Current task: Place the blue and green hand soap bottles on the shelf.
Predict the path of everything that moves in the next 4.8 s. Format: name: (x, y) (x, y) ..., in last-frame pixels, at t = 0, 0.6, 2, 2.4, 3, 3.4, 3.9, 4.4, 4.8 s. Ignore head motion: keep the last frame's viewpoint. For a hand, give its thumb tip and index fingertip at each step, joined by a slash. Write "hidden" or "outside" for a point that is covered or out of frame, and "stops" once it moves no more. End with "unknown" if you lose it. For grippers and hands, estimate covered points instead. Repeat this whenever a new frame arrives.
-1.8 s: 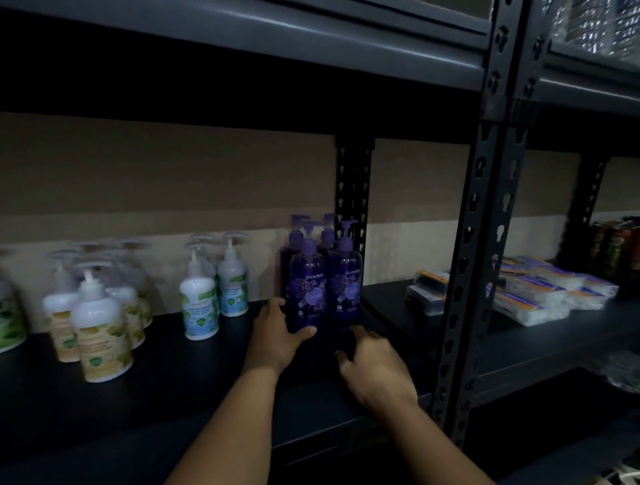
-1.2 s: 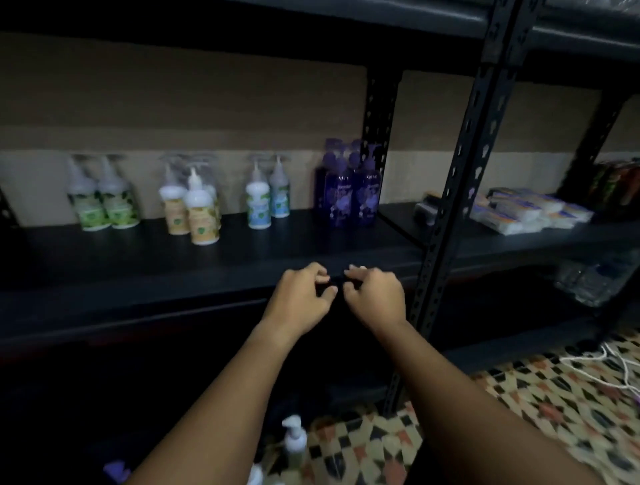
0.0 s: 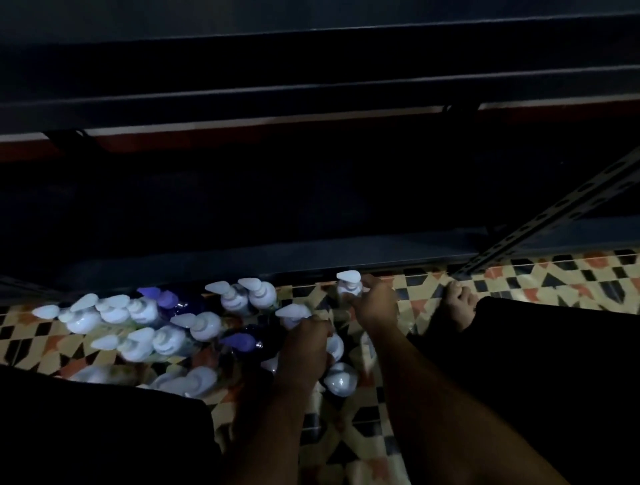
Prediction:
white pump soap bottle with blue label: (333, 350) (336, 339) (366, 381) (362, 368) (356, 351) (362, 373) (375, 363) (282, 302) hidden
white pump soap bottle with green label: (349, 292) (377, 310) (470, 467) (467, 453) (466, 428) (486, 457) (509, 440) outside hidden
left hand: (341, 340)/(353, 341) (340, 330)/(328, 315) (407, 359)/(368, 309) (390, 319)/(376, 276) (375, 313)/(366, 276) (413, 355)/(379, 282) (406, 329)/(374, 257) (345, 263)/(291, 165) unknown
right hand: (343, 295)/(352, 284) (372, 299)/(373, 295) (400, 389)/(436, 337) (416, 349)/(430, 310) (408, 349)/(449, 306) (423, 352)/(444, 295) (427, 336)/(464, 288) (385, 296)/(451, 221) unknown

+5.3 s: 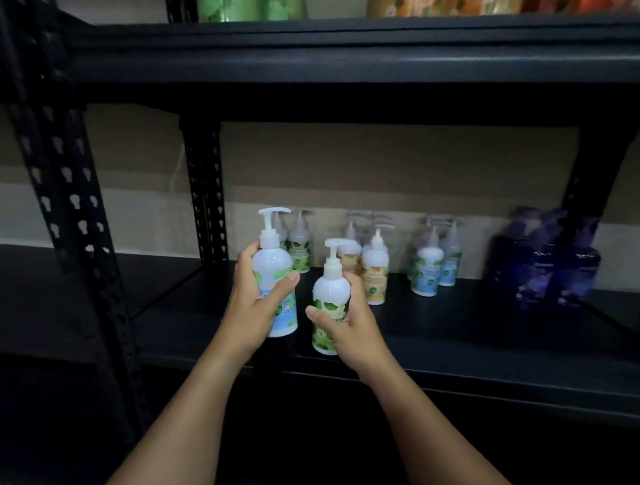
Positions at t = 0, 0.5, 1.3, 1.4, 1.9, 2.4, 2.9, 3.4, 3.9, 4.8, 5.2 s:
white pump soap bottle with blue label: (274, 286) (246, 281) (237, 278) (235, 279) (237, 278) (242, 278) (262, 278) (341, 305) (434, 316) (448, 270) (446, 270)
white pump soap bottle with green label: (330, 308) (285, 272) (272, 250) (272, 250) (272, 251) stops
left hand: (297, 276)/(274, 241) (258, 261)/(232, 240) (245, 257)/(220, 239) (243, 258)/(219, 239) (246, 258)/(221, 239) (252, 259)/(227, 239) (274, 263)/(254, 238) (362, 302)/(346, 266) (472, 315)/(447, 278) (484, 278)/(450, 246) (478, 277)/(448, 238)
right hand: (308, 311)/(328, 276) (261, 294)/(285, 258) (256, 267)/(280, 256) (255, 269)/(280, 257) (255, 272)/(278, 259) (261, 271)/(279, 261) (278, 297)/(283, 287) (388, 331)/(389, 315) (485, 333)/(484, 318) (490, 331)/(495, 317) (492, 331)/(495, 315)

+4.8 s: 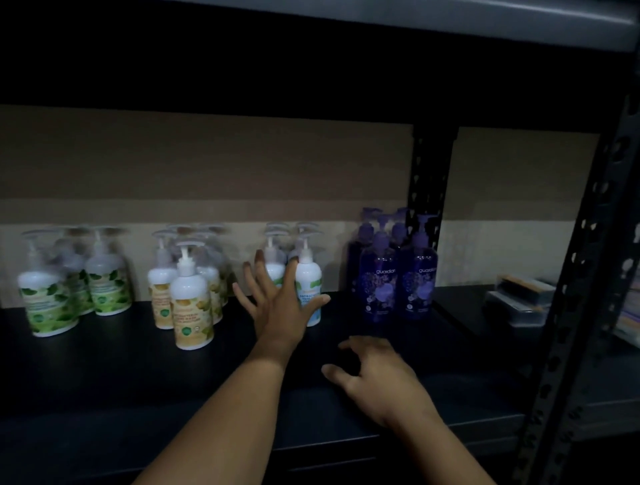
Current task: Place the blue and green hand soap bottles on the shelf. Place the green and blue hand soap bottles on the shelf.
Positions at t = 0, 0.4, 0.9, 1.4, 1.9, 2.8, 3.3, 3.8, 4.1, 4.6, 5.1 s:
left hand: (330, 294)/(295, 259) (326, 294)/(292, 250) (310, 294)/(292, 265) (304, 294)/(285, 255) (276, 298)/(264, 262) (272, 423)/(280, 411) outside outside outside outside outside
right hand: (324, 365)/(339, 341) (326, 365)/(339, 339) (324, 366)/(339, 340) (324, 366)/(339, 341) (325, 366)/(339, 341) (315, 416)/(322, 406) outside outside outside outside outside

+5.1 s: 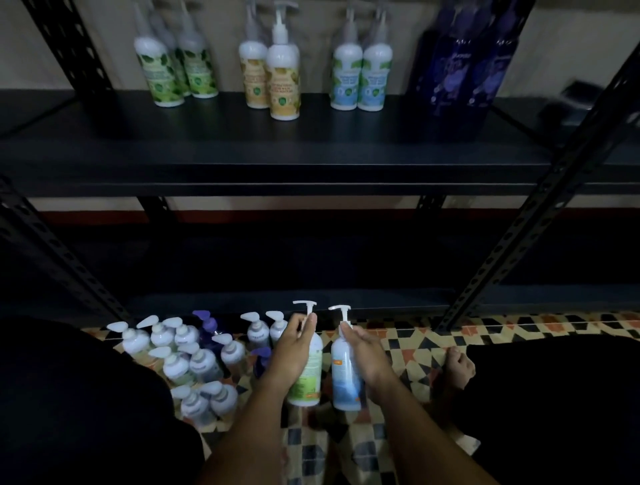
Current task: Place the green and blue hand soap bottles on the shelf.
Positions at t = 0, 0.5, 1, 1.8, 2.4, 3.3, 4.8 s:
white pump soap bottle with green label: (306, 365) (301, 357) (312, 356) (309, 344) (304, 283) (277, 48) (260, 42)
white pump soap bottle with blue label: (346, 369) (358, 363) (349, 360) (353, 349) (350, 290) (356, 110) (350, 80)
left hand: (316, 316)/(315, 331) (321, 347)/(296, 327) (327, 331)/(319, 320) (312, 319)/(311, 310) (327, 277)/(314, 264) (313, 53)/(292, 37) (290, 47)/(275, 40)
right hand: (341, 325)/(335, 337) (332, 346)/(356, 336) (341, 332)/(338, 333) (345, 333)/(350, 318) (331, 282)/(345, 262) (331, 100)/(355, 83) (330, 99)/(357, 87)

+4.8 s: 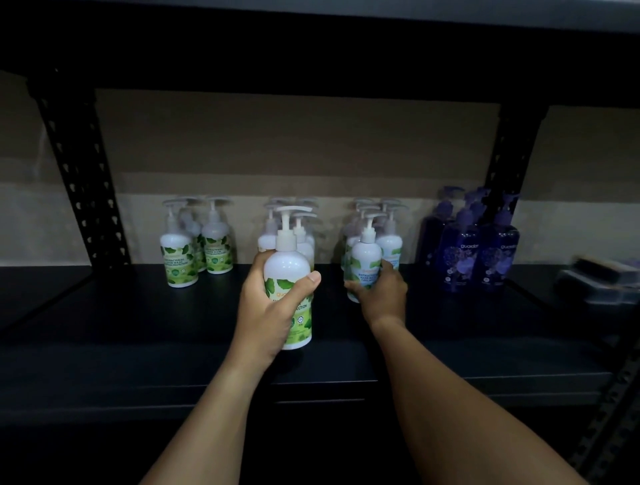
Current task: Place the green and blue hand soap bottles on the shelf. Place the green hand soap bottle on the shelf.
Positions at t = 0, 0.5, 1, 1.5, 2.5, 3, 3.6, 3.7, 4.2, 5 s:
white pump soap bottle with green label: (288, 293) (282, 296) (276, 296) (222, 307) (209, 261) stops
left hand: (315, 273)/(298, 259) (309, 278)/(292, 262) (303, 281)/(285, 262) (250, 295)/(227, 265) (222, 259)/(196, 237) (221, 251)/(194, 233) (223, 259)/(193, 233) (222, 260)/(193, 232) (223, 292)/(168, 253) outside
right hand: (346, 283)/(371, 270) (346, 282)/(372, 272) (345, 284)/(387, 260) (261, 331)/(271, 292) (217, 308)/(228, 292) (217, 304)/(224, 284) (217, 306)/(224, 285) (217, 307)/(224, 286) (221, 309)/(234, 298) outside

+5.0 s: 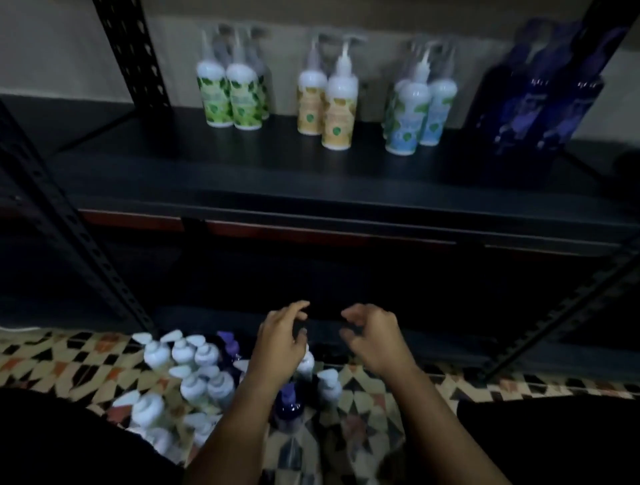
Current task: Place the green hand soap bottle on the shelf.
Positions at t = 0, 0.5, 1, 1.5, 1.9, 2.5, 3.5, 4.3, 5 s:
white pump soap bottle with green label: (305, 364) (305, 364) (307, 365) (318, 358) (310, 349) (311, 373) (325, 366) (323, 362) (301, 312)
white pump soap bottle with green label: (330, 389) (330, 389) (330, 389) (346, 372) (359, 359) (372, 388) (375, 373) (373, 369) (360, 320)
left hand: (303, 329)/(309, 301) (294, 363)/(303, 345) (301, 359)/(300, 351) (318, 357)/(310, 345) (314, 306)/(306, 309) (350, 344)/(313, 324) (340, 344)/(327, 316) (335, 339)/(324, 312) (326, 307)/(308, 280)
right hand: (343, 331)/(343, 314) (335, 393)/(340, 388) (329, 394)/(330, 383) (346, 369)/(346, 356) (365, 334)/(363, 329) (372, 334)/(367, 345) (366, 348)/(373, 330) (364, 359)/(378, 330) (335, 315)/(359, 283)

